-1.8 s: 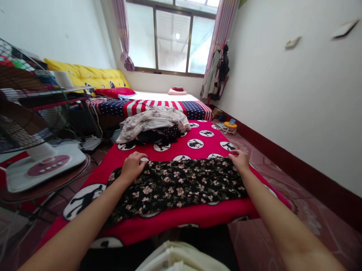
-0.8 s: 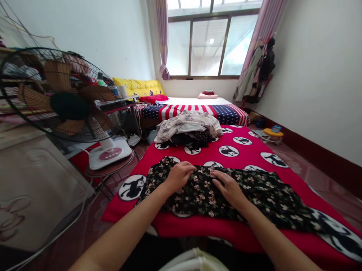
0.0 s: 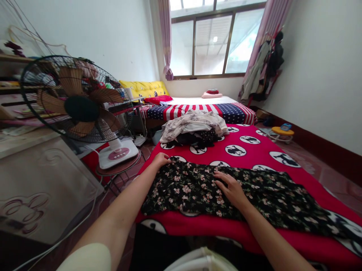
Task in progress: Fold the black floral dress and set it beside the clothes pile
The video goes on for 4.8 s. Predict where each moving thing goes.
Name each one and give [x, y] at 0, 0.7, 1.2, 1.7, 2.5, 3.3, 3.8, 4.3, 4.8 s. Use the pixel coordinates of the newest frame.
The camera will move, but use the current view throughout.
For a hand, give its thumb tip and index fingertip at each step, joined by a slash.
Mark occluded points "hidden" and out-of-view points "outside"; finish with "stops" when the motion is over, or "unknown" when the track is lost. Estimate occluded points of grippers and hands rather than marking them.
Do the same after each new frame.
black floral dress: [219, 193] [220, 194] [220, 194] [222, 193] [220, 191] [207, 188] [205, 189] [212, 192] [181, 188]
left hand: [171, 162]/[169, 159] [172, 158]/[173, 158] [180, 170]/[180, 166] [177, 165]/[179, 163] [163, 216]/[170, 203] [224, 192]/[225, 178] [224, 197]/[226, 183] [224, 194]/[224, 179] [150, 149]/[159, 149]
right hand: [216, 181]/[213, 177] [216, 181]/[213, 177] [216, 181]/[213, 177] [216, 182]/[213, 177] [215, 181]/[212, 177] [247, 181]/[243, 173] [282, 182]/[295, 188] [275, 178]/[276, 178] [186, 168]/[188, 168]

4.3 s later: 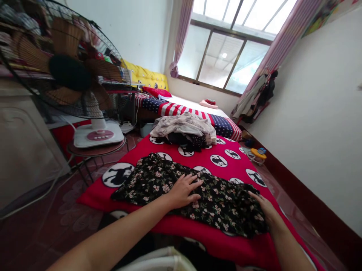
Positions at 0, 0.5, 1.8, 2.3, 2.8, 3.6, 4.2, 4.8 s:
black floral dress: [189, 194] [162, 185] [162, 184] [164, 184] [165, 184] [161, 181] [181, 187] [185, 185]
left hand: [201, 198]/[203, 184] [140, 139]/[148, 141] [154, 173]/[154, 162] [166, 180]/[169, 168] [165, 184]/[168, 171] [125, 190]/[137, 189] [164, 147]/[166, 145] [168, 165]/[170, 165]
right hand: [246, 192]/[247, 192] [172, 166]/[174, 166] [192, 191]/[189, 191] [195, 171]/[192, 170] [200, 171]/[198, 171] [183, 195]/[178, 186] [212, 167]/[209, 167] [212, 177]/[210, 175]

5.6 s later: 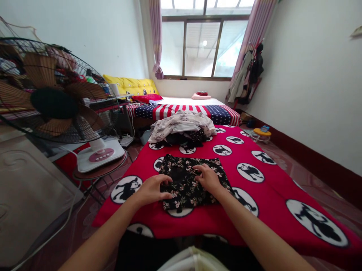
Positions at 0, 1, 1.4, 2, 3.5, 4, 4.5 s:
left hand: [171, 195]/[172, 184] [165, 178]/[166, 175] [184, 167]/[183, 161] [165, 161]/[170, 153] [187, 166]/[188, 160] [189, 168]/[185, 161] [189, 168]/[185, 162]
right hand: [197, 176]/[193, 169] [179, 188]/[178, 173] [180, 188]/[179, 173] [178, 180]/[177, 168] [195, 169]/[187, 161] [204, 166]/[206, 159] [212, 166]/[220, 168]

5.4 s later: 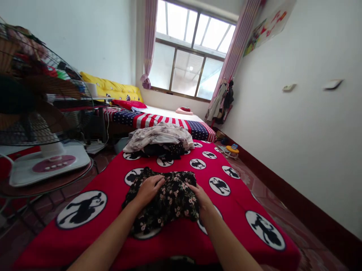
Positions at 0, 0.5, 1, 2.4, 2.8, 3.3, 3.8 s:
black floral dress: [167, 198] [212, 188] [224, 185] [209, 155] stops
left hand: [164, 179]/[166, 177] [202, 200]/[192, 167] [217, 177]/[225, 166] [203, 167]/[202, 161] [196, 177]/[194, 169] [187, 183]/[186, 176] [183, 177]/[185, 176]
right hand: [184, 184]/[184, 180] [221, 170]/[219, 167] unknown

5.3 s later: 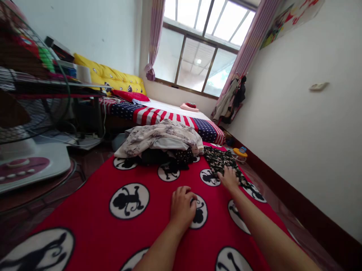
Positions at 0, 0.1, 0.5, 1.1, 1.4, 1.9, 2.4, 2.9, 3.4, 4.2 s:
white floral garment: [161, 138] [161, 138] [161, 138] [169, 136] [178, 137] [181, 200] [174, 214] [176, 214] [177, 215] [201, 186]
left hand: [194, 201]/[197, 200] [194, 202]/[197, 200] [179, 191]/[186, 186] [140, 146]/[140, 146] [166, 150]/[166, 151] [194, 229]/[197, 227] [161, 199]/[165, 193] [161, 192]/[162, 189] [145, 182]/[147, 179] [145, 185]/[148, 179]
right hand: [217, 175]/[223, 169] [203, 180]/[206, 170] [194, 193]/[199, 182] [193, 193]/[198, 183] [195, 191]/[201, 183] [216, 189]/[210, 184] [209, 191]/[207, 187] [214, 192]/[214, 187] [138, 264]/[138, 250] [195, 211]/[190, 194]

